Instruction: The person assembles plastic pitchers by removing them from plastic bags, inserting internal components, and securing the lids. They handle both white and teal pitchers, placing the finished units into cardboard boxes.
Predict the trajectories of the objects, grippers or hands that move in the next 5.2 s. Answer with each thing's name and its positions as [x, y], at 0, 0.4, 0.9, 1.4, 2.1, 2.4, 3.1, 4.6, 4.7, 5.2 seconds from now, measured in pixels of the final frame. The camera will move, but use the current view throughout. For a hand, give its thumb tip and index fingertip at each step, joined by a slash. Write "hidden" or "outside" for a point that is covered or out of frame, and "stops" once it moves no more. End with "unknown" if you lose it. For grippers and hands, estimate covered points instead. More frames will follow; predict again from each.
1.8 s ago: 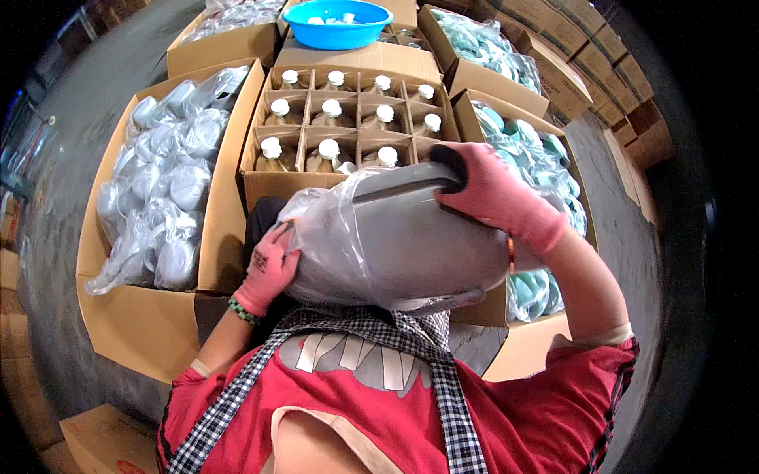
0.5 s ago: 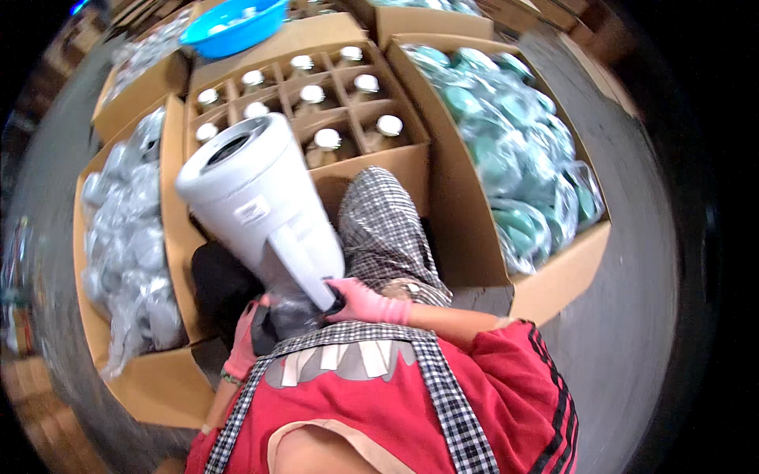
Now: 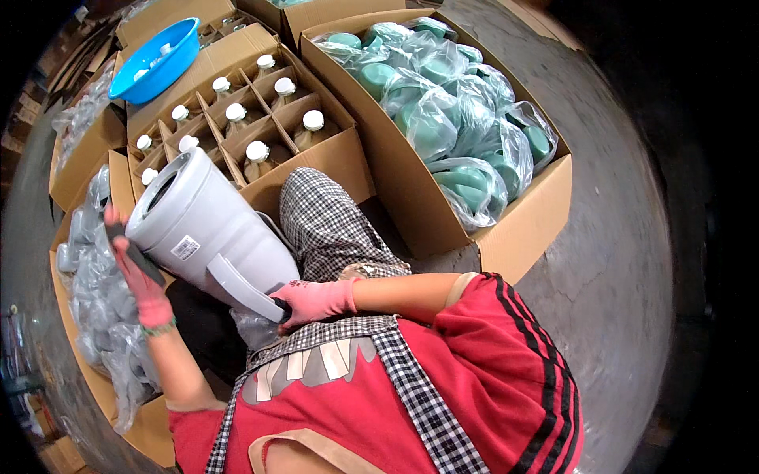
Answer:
gray plastic pitcher body: [225, 243] [221, 237] [236, 252] [225, 251] [212, 253] [214, 249] [224, 238] [152, 228] stops
round gray base cap: [166, 192] [179, 185] [191, 177] [176, 189] [164, 200] [166, 189] [180, 176] [208, 216] [214, 215] [223, 217]
left hand: [120, 241]/[125, 214] [136, 261]/[151, 237] [207, 293]/[217, 280] [198, 294]/[206, 278] [112, 210]/[120, 198] [129, 207]/[143, 195] [156, 199]/[146, 187] [242, 275]/[186, 264] [247, 277]/[189, 266] [255, 288]/[192, 278]
right hand: [283, 333]/[266, 314] [287, 334]/[271, 316] [311, 336]/[282, 317] [284, 326]/[273, 307] [210, 173]/[212, 145] [200, 164]/[200, 147] [220, 122]/[210, 131] [231, 216]/[220, 175] [231, 263]/[230, 179] [241, 236]/[226, 198]

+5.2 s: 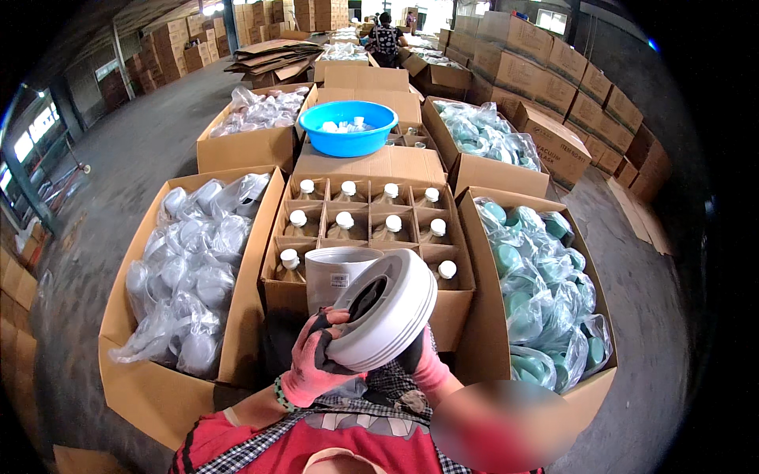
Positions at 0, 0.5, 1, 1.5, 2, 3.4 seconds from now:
round gray base cap: [382, 308] [381, 307] [383, 311] [372, 304] [352, 285] [247, 278]
silver glass liner with white stopper: [445, 274] [445, 274] [445, 274] [445, 274] [445, 274] [471, 187]
left hand: [372, 368]/[342, 333] [372, 363]/[343, 328] [371, 367]/[342, 334] [363, 357]/[334, 322] [331, 322]/[308, 293] [253, 271]/[272, 260]
right hand: [380, 327]/[385, 295] [361, 340]/[383, 298] [373, 337]/[376, 310] [372, 327]/[370, 305] [358, 313]/[376, 273] [537, 159]/[534, 159]

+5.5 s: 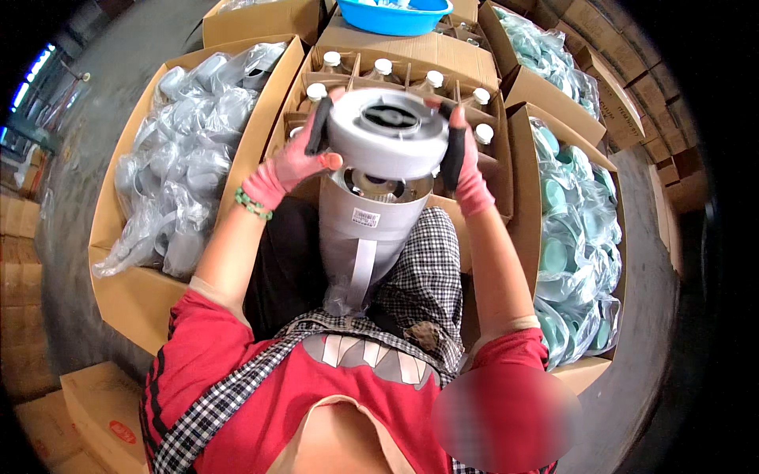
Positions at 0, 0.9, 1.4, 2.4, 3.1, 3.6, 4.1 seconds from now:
gray plastic pitcher body: [362, 237] [345, 226] [345, 248] [352, 234] [341, 242] [322, 257] [290, 249]
round gray base cap: [388, 128] [377, 157] [392, 161] [381, 162] [374, 173] [391, 208] [370, 206]
left hand: [345, 165]/[341, 91] [333, 116]/[353, 122] [378, 153]/[367, 125] [366, 161]/[349, 142] [339, 158]/[342, 126] [348, 160]/[373, 165] [327, 158]/[359, 161]
right hand: [459, 107]/[424, 105] [431, 162]/[421, 150] [463, 126]/[438, 124] [433, 140]/[410, 137] [409, 159]/[402, 147] [411, 222]/[405, 201] [385, 227]/[384, 207]

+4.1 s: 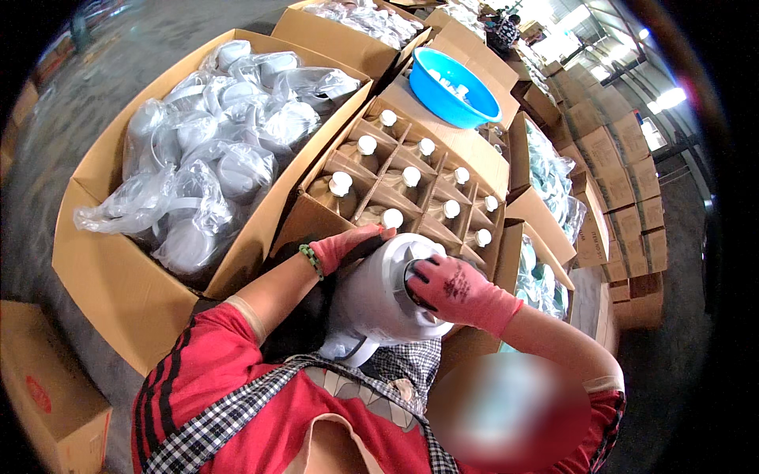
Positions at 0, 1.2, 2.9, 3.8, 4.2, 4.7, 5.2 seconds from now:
gray plastic pitcher body: [362, 308] [369, 309] [430, 312] [398, 290] [420, 287] stops
round gray base cap: [409, 282] [418, 288] [495, 283] [453, 235] hidden hidden hidden
clear plastic bag: [338, 347] [338, 347] [236, 229] [426, 268] [446, 302] [445, 272] [412, 259]
left hand: [389, 227]/[409, 239] [398, 232]/[406, 248] [160, 167]/[161, 145] [377, 297]/[400, 273] [352, 338]/[370, 302] [399, 337]/[401, 315] [333, 114]/[331, 108]
right hand: [415, 304]/[420, 287] [437, 296]/[429, 290] [439, 348]/[425, 364] [443, 302]/[445, 288] [490, 314]/[490, 301] [443, 319]/[420, 300] [432, 367]/[418, 342]

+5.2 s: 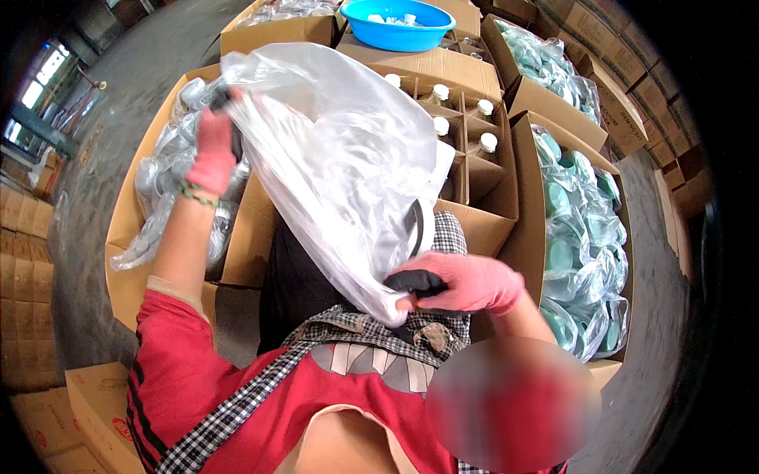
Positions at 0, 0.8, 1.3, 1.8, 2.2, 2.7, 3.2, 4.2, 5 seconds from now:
gray plastic pitcher body: [385, 201] [385, 201] [391, 196] [465, 246] [476, 257] [468, 231] [475, 236] [334, 265] [406, 286]
clear plastic bag: [338, 172] [400, 169] [396, 160] [537, 260] [510, 284] [511, 274] [502, 279] [391, 264] [419, 274]
silver glass liner with white stopper: hidden hidden hidden [391, 132] [454, 167] [440, 161] [449, 167] hidden hidden
gray cup lid: hidden hidden hidden hidden [354, 286] hidden hidden [256, 175] [278, 199]
left hand: [241, 99]/[244, 95] [338, 203]/[344, 194] [335, 217]/[341, 206] [322, 155]/[348, 164] [372, 166]/[398, 170] [355, 281]/[357, 276] [363, 262]/[361, 259] [131, 216]/[162, 102] [191, 211]/[231, 96]
right hand: [425, 284]/[402, 260] [436, 283]/[428, 271] [411, 266]/[414, 261] [550, 235]/[563, 223] [523, 278]/[555, 257] [520, 287]/[553, 265] [515, 279]/[531, 266] [378, 290]/[409, 240] [416, 304]/[419, 277]

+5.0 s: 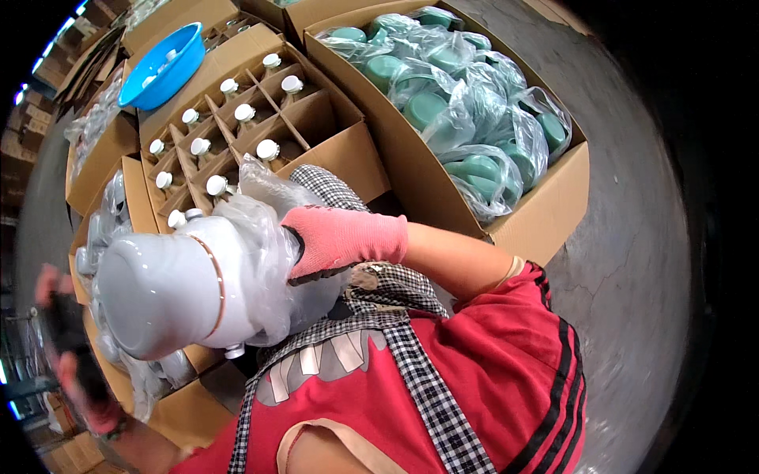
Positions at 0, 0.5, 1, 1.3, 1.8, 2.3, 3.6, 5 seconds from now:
gray plastic pitcher body: [261, 278] [291, 271] [582, 128] [607, 181] [619, 190] [627, 206] [551, 164] [490, 167]
clear plastic bag: [275, 255] [335, 261] [537, 137] [578, 179] [591, 183] [598, 203] [516, 180] [472, 179]
gray cup lid: [154, 294] [241, 203] hidden [695, 205] hidden hidden [658, 149] [529, 149]
teal pitcher in plastic bag: [480, 180] [480, 180] [492, 181] [498, 182] [488, 149] [486, 155] [203, 104] [212, 101]
left hand: [80, 363]/[62, 278] [136, 290]/[152, 258] [384, 109]/[381, 93] [483, 204]/[487, 161] [517, 223]/[527, 173] [492, 149]/[494, 145] [158, 172]/[134, 184] [470, 128]/[485, 124]
right hand: [290, 281]/[284, 255] [334, 286]/[311, 246] [600, 219]/[599, 208] [620, 238]/[623, 229] [647, 273]/[650, 254] [654, 289]/[655, 266] [582, 236]/[579, 223] [507, 191]/[527, 179]

